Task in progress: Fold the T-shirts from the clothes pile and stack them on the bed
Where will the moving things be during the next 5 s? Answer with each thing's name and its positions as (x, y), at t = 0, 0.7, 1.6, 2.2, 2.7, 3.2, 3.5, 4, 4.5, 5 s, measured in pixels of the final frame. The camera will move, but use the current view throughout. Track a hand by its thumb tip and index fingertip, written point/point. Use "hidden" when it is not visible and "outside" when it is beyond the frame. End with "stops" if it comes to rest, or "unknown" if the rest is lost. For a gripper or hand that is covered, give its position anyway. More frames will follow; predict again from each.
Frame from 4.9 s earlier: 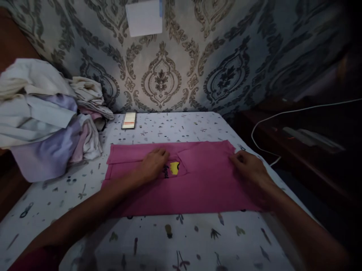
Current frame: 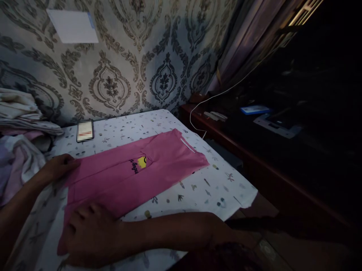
pink T-shirt: (133, 172) (144, 175) (148, 169) (120, 182) (116, 182) (118, 181) (115, 183) (117, 183) (116, 182) (119, 180)
right hand: (53, 260)/(71, 231) (206, 162)/(207, 158) (195, 151)/(201, 154) (138, 192)/(137, 195) (136, 199)/(132, 205) (125, 208)/(121, 211) (125, 195)/(121, 186) (124, 203)/(121, 184) (161, 185)/(157, 176) (160, 179)/(166, 180)

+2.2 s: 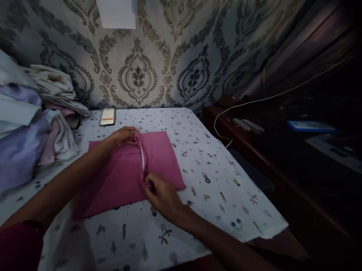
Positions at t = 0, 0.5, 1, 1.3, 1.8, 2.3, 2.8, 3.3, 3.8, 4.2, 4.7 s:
left hand: (140, 136)/(139, 132) (136, 138)/(134, 134) (126, 139)/(128, 137) (152, 148)/(157, 141) (161, 139)/(162, 131) (140, 134)/(142, 128) (155, 136)/(164, 133) (158, 135)/(158, 136) (161, 134)/(162, 133) (163, 153)/(165, 143) (161, 138)/(170, 139)
right hand: (149, 186)/(147, 189) (145, 192)/(141, 197) (134, 197)/(129, 199) (135, 185)/(133, 176) (133, 192)/(133, 174) (172, 185)/(170, 175) (172, 179)/(178, 181) (182, 187)/(174, 182) (188, 187)/(181, 190) (178, 180)/(181, 183) (178, 182)/(182, 187)

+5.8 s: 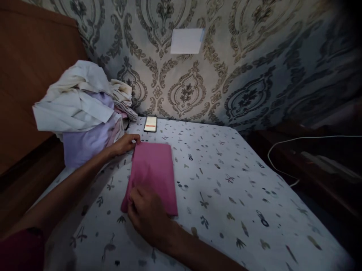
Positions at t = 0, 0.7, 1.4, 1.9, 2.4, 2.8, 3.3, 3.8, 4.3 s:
pink T-shirt: (152, 176) (152, 178) (149, 177) (174, 180) (177, 186) (183, 184) (180, 180) (176, 178) (176, 178)
left hand: (135, 145)/(138, 145) (172, 170)/(178, 159) (162, 151)/(156, 148) (160, 160)/(154, 157) (156, 170)/(147, 166) (167, 169)/(163, 166) (154, 167)/(150, 161) (169, 177)/(165, 158) (177, 180)/(171, 158)
right hand: (132, 203)/(129, 204) (122, 238)/(127, 194) (167, 196)/(173, 200) (208, 172)/(211, 174) (205, 176)/(207, 165) (214, 177)/(216, 180) (207, 171)/(205, 159) (184, 170)/(190, 159) (204, 201)/(207, 183)

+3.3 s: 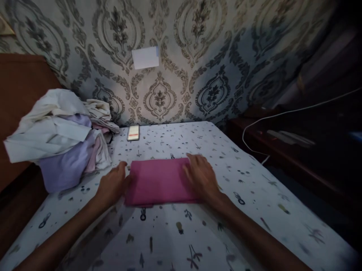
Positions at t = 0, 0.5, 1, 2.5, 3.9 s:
left hand: (135, 174)/(132, 169) (153, 180)/(147, 163) (158, 181)/(152, 162) (140, 134)/(130, 128) (136, 133)/(125, 123)
right hand: (182, 166)/(181, 156) (164, 170)/(171, 159) (183, 195)/(188, 178) (178, 180)/(178, 163) unknown

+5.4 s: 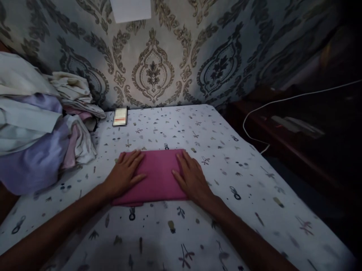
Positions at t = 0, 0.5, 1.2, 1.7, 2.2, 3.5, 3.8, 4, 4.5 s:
pink T-shirt: (155, 176) (149, 180) (185, 135) (190, 110) (195, 106) (197, 109) stops
white shirt: (25, 104) (25, 104) (25, 104) hidden hidden outside outside outside outside
left hand: (145, 174)/(144, 155) (131, 165)/(123, 162) (171, 130)/(167, 120) (178, 110)/(172, 103) (182, 104)/(179, 104) (39, 135)/(40, 125) outside/(8, 137) outside (156, 248)/(147, 253)
right hand: (173, 169)/(176, 153) (179, 172)/(181, 169) (213, 128)/(209, 122) (212, 110)/(210, 103) (213, 104)/(212, 102) (163, 166)/(158, 156) (163, 174)/(156, 164) (162, 174)/(157, 164) (183, 160)/(169, 152)

